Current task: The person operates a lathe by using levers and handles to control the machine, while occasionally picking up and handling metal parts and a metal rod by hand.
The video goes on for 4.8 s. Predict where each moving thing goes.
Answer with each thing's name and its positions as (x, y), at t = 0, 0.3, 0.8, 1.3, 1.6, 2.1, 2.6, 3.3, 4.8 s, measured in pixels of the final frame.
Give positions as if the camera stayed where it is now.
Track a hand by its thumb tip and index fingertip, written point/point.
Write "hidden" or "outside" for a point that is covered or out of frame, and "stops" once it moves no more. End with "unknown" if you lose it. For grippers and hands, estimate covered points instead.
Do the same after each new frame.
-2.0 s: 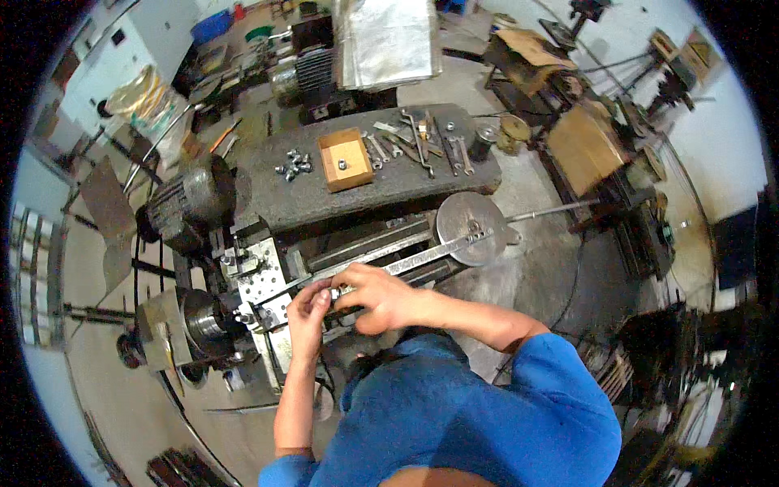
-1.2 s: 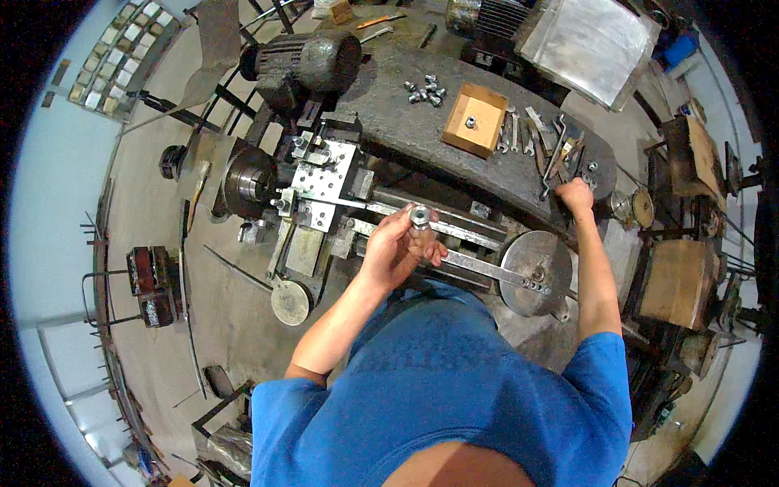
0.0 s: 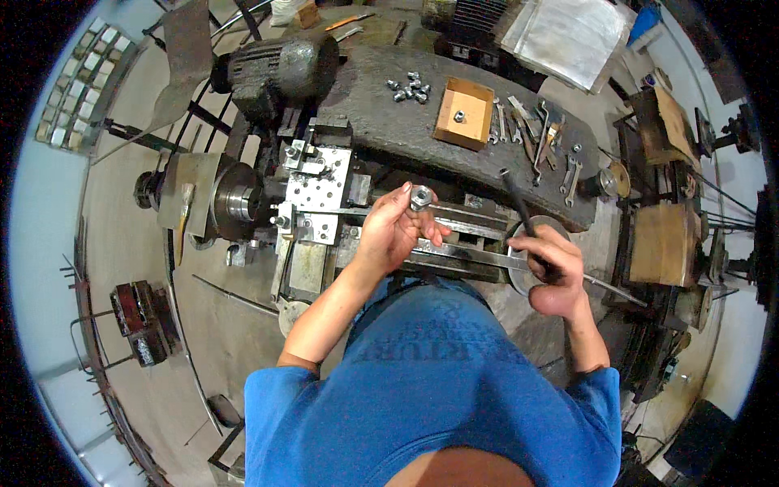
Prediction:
shiny hex metal fitting: (420, 196) (408, 206) (413, 209) (423, 203) (427, 199) (435, 197) (438, 203) (444, 203) (446, 197)
dark metal rod: (522, 213) (460, 223) (472, 226) (475, 227) (479, 219) (483, 219) (485, 229) (491, 232) (499, 230)
left hand: (401, 185)/(433, 198) (395, 194)/(421, 209) (407, 198)/(415, 207) (424, 197)/(426, 189) (424, 193)/(428, 195) (433, 192)/(436, 193) (437, 197)/(440, 195) (443, 194)/(446, 193) (450, 191)/(450, 192)
right hand: (532, 287)/(518, 246) (517, 284)/(495, 256) (512, 276)/(505, 252) (507, 273)/(497, 258) (507, 258)/(501, 245) (508, 255)/(505, 247) (509, 266)/(499, 262) (516, 277)/(508, 268) (504, 255)/(478, 213)

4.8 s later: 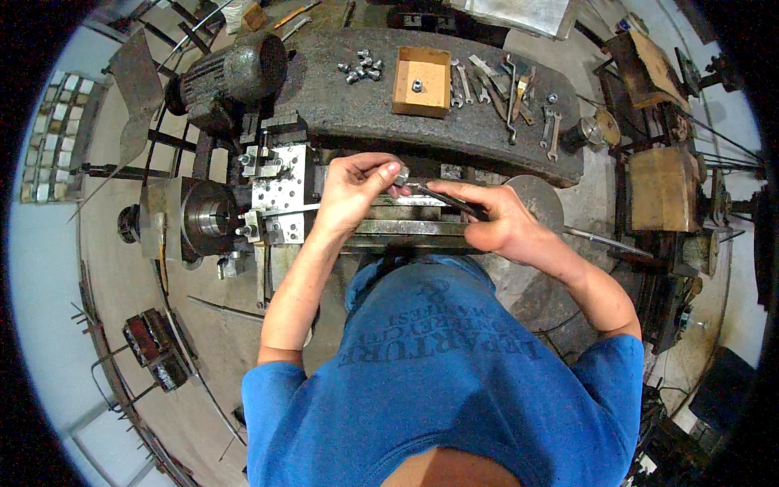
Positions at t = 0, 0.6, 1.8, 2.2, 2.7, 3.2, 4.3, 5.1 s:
shiny hex metal fitting: (400, 175) (412, 190) (415, 183) (421, 182) (425, 182) (427, 178) (333, 228) (214, 239)
left hand: (402, 169)/(406, 169) (411, 181)/(413, 181) (409, 175)/(415, 172) (418, 172)/(423, 174) (424, 176)/(425, 174) (426, 172)/(428, 174) (335, 225)/(337, 222) (187, 305)/(186, 301)
right hand: (474, 228)/(437, 187) (466, 234)/(429, 190) (478, 229)/(439, 192) (480, 224)/(444, 185) (468, 219)/(439, 185) (478, 214)/(445, 180) (478, 147)/(462, 129) (243, 259)/(231, 245)

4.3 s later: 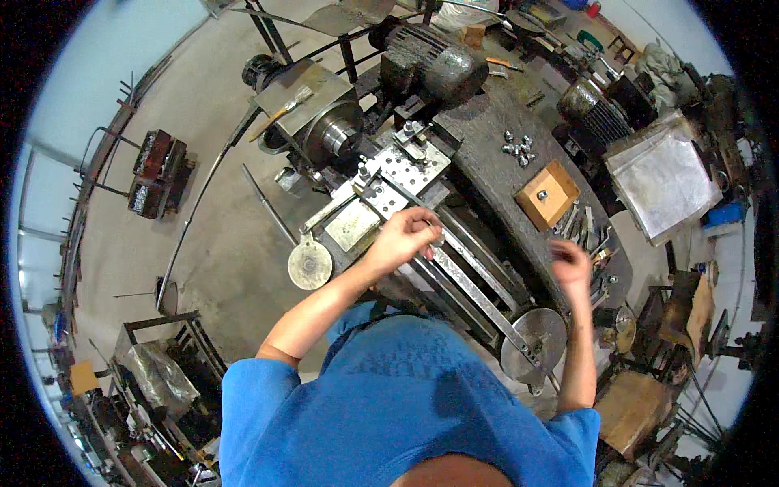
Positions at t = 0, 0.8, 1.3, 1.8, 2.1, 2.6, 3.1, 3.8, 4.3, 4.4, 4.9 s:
shiny hex metal fitting: (435, 231) (352, 153) hidden hidden hidden hidden (364, 158) stops
long steel clamping lever: (195, 205) (195, 205) (211, 192) (224, 182) (199, 161) (202, 150) stops
feed lever with large disc: (555, 384) (555, 384) (555, 384) (555, 384) (555, 384) (555, 384) (555, 384) (555, 384) (555, 384) (555, 384) (567, 411)
perforated steel tool slide: (403, 174) (403, 174) (403, 174) (403, 174) (403, 174) (403, 174) (404, 182) (397, 185) (394, 184) (395, 185) (399, 194)
left hand: (438, 231)/(437, 230) (254, 167)/(255, 164) (207, 212)/(202, 203) (199, 212)/(201, 205) (179, 173)/(179, 169) (209, 161)/(212, 153) (253, 194)/(250, 197) (428, 139)/(409, 131) (427, 144)/(416, 136) (428, 144)/(416, 136) (363, 119)/(358, 128)
right hand: (552, 268)/(551, 248) (344, 185)/(343, 167) (363, 156)/(372, 153) (357, 149)/(368, 150) (370, 155)/(379, 154) (356, 159)/(360, 150) (441, 234)/(444, 223) (501, 326)/(501, 318) (507, 346)/(509, 337) (512, 349)/(514, 341) (556, 404)/(574, 392)

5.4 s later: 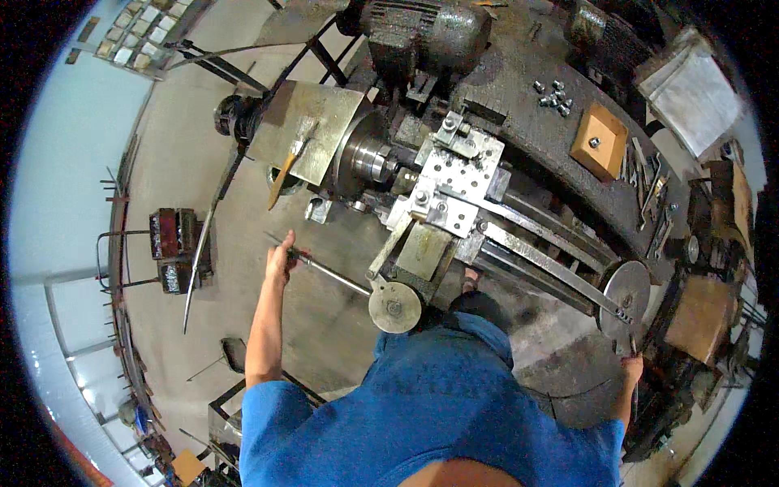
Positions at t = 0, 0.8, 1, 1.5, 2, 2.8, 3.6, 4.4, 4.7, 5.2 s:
feed lever with small disc: (325, 269) (323, 261) (323, 261) (329, 242) (325, 243) (324, 246) (323, 249) (324, 251) (323, 254) (320, 260)
feed lever with large disc: (635, 359) (622, 369) (622, 365) (619, 373) (607, 377) (602, 378) (600, 381) (596, 385) (592, 396) (638, 364)
perforated steel tool slide: (454, 180) (472, 174) (460, 167) (449, 156) (447, 156) (447, 156) (448, 155) (449, 158) (448, 157) (438, 164)
left hand: (290, 233)/(299, 247) (311, 216)/(309, 204) (301, 229)/(295, 213) (293, 209)/(296, 215) (295, 215)/(295, 215) (294, 215)/(295, 214) (295, 216)/(295, 215) (295, 216)/(295, 215) (295, 216)/(296, 215) (298, 226)/(302, 228)
right hand: (635, 358)/(639, 355) (616, 373)/(626, 373) (615, 370)/(627, 369) (601, 406)/(608, 404) (585, 417)/(589, 416) (579, 419)/(583, 419) (572, 419)/(581, 419) (566, 419)/(573, 422) (574, 399)/(587, 403) (631, 360)/(643, 354)

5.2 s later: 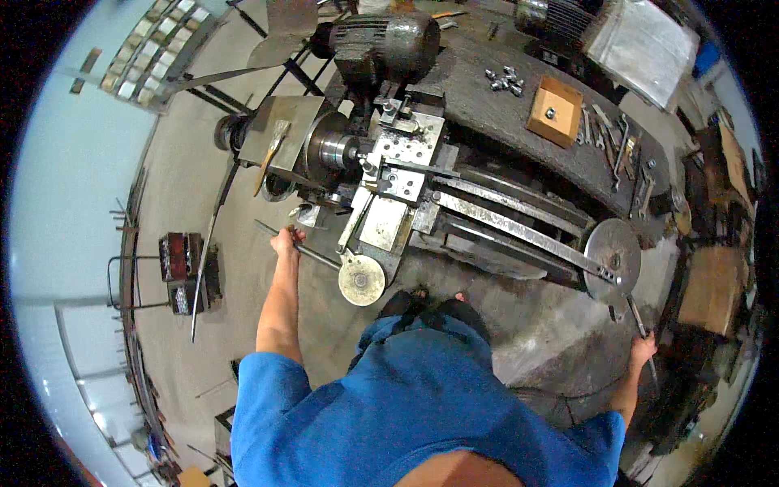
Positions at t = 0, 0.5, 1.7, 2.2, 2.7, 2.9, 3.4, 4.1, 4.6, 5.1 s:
shiny hex metal fitting: hidden hidden hidden hidden hidden hidden hidden (329, 173) (410, 206) (476, 193)
long steel clamping lever: (207, 241) (207, 241) (207, 241) (207, 241) (201, 238) (209, 236) (219, 240) (233, 229) stops
feed lever with large disc: (643, 335) (663, 311) (649, 318) (660, 311) stops
perforated steel tool slide: (407, 156) (411, 155) (455, 176) (409, 150) stops
left hand: (289, 226)/(292, 228) (292, 225)/(296, 232) (311, 222)/(302, 219) (268, 257)/(269, 261) (214, 253)/(204, 249) (216, 264)/(205, 258) (224, 281)/(218, 291) (249, 256)/(246, 249) (410, 201)/(414, 183) (462, 172)/(486, 186)
right hand: (638, 338)/(650, 331) (665, 314)/(681, 301) (644, 331)/(641, 332) (672, 294)/(663, 294) (653, 232)/(657, 224) (470, 160)/(463, 136) (356, 167)/(359, 159) (357, 198)/(338, 185) (419, 249)/(414, 224) (627, 210)/(635, 206)

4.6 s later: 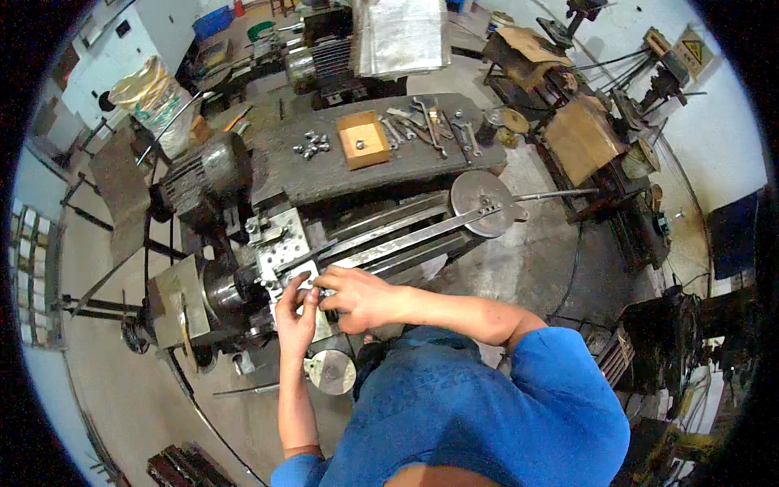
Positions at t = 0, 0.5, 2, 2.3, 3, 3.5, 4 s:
shiny hex metal fitting: (316, 293) (354, 247) (346, 209) (349, 207) (354, 216) (351, 215) (362, 219)
dark metal rod: (458, 138) (459, 140) (423, 164) (412, 207) (405, 223) (395, 224) (393, 228)
left hand: (314, 290)/(306, 276) (333, 241)/(356, 237) (328, 202)/(350, 198) (333, 197)/(355, 199) (356, 208)/(358, 209) (355, 217)/(358, 203) (365, 220)/(368, 210)
right hand: (348, 317)/(330, 303) (464, 161)/(467, 153) (457, 213)/(438, 202) (472, 244)/(444, 230) (458, 244)/(445, 243) (430, 256)/(384, 216) (422, 258)/(378, 219)

